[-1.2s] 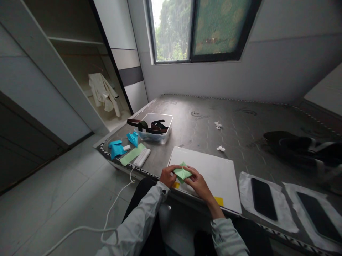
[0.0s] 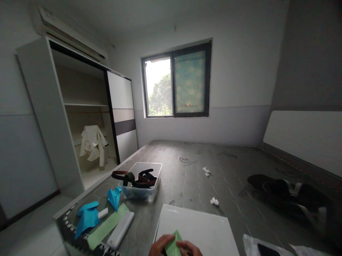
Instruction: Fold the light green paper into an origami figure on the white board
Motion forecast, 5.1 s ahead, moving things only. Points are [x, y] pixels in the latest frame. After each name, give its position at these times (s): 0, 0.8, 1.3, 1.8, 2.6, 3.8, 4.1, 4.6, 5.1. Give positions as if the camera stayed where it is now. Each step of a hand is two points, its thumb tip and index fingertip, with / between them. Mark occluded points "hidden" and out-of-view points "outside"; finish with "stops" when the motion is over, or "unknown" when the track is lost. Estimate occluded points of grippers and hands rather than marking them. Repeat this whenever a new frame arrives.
light green origami paper: hidden hidden [178, 254] outside outside outside [177, 245] [179, 249] [178, 248]

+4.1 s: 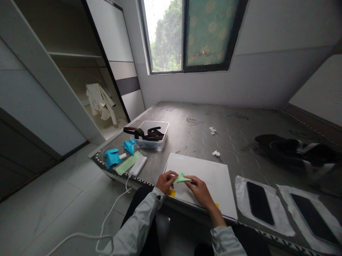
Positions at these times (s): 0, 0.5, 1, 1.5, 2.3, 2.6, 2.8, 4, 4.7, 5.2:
light green origami paper: [182, 178] [183, 181] [182, 180] [183, 185] [181, 179] [181, 178] [180, 175] [180, 180] [180, 185] [179, 181]
left hand: [177, 176]/[178, 177] [176, 180]/[180, 174] [180, 181]/[179, 182] [182, 183]/[179, 184] [180, 179]/[180, 181] [181, 179]/[182, 181] [179, 179]/[181, 179] [173, 181]/[180, 177] [180, 179]/[181, 182] [176, 174]/[176, 177]
right hand: [186, 183]/[183, 178] [184, 185]/[183, 178] [185, 179]/[184, 178] [184, 180]/[181, 181] [185, 175]/[182, 177] [185, 177]/[185, 171] [181, 180]/[181, 170] [183, 180]/[179, 180] [181, 180]/[180, 180] [185, 176]/[183, 177]

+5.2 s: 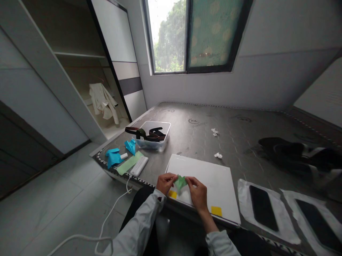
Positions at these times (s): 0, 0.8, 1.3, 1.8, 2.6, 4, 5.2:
light green origami paper: [181, 183] [186, 177] [187, 180] [187, 181] [186, 181] stops
left hand: [178, 176]/[178, 179] [177, 177]/[177, 178] [178, 179]/[180, 179] [179, 181]/[181, 182] [181, 183]/[182, 183] [177, 178]/[177, 180] [176, 177]/[175, 179]
right hand: [187, 178]/[185, 179] [193, 177]/[194, 174] [192, 180]/[191, 180] [193, 180]/[191, 180] [187, 183]/[184, 181] [190, 190]/[184, 178] [188, 184]/[186, 179]

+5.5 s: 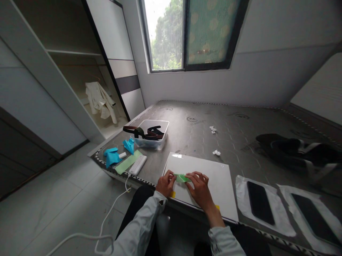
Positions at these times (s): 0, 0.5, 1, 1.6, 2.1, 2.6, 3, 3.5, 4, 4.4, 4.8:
left hand: [175, 176]/[175, 177] [175, 177]/[175, 177] [180, 181]/[179, 177] [179, 179]/[177, 180] [181, 183]/[179, 183] [180, 180]/[181, 183] [180, 180]/[181, 182] [179, 178]/[180, 181] [177, 176]/[179, 177] [178, 177]/[179, 177] [177, 176]/[178, 175]
right hand: [187, 183]/[184, 177] [188, 183]/[181, 175] [188, 180]/[182, 176] [183, 181]/[183, 180] [183, 178]/[183, 181] [190, 174]/[190, 182] [185, 177]/[186, 179] [190, 173]/[189, 183] [193, 172]/[195, 170] [189, 175]/[189, 176] [187, 176]/[187, 177]

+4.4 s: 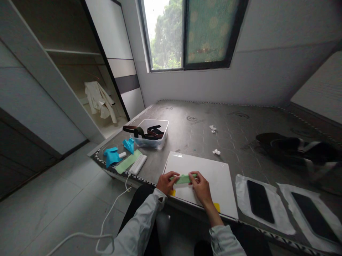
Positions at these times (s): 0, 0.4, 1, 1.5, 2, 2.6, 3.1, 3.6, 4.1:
light green origami paper: [183, 179] [182, 176] [181, 177] [181, 178] [181, 179] [180, 175] [185, 169] stops
left hand: [178, 177]/[179, 177] [177, 175]/[178, 174] [175, 176]/[175, 175] [180, 181]/[181, 178] [179, 180]/[179, 177] [176, 175]/[176, 176] [168, 169]/[169, 171] [165, 168]/[167, 170] [172, 173]/[172, 176]
right hand: [189, 174]/[189, 175] [188, 175]/[187, 176] [189, 180]/[182, 177] [185, 180]/[183, 181] [182, 181]/[182, 183] [184, 178]/[184, 181] [200, 171]/[199, 173] [208, 172]/[208, 172] [192, 176]/[189, 172]

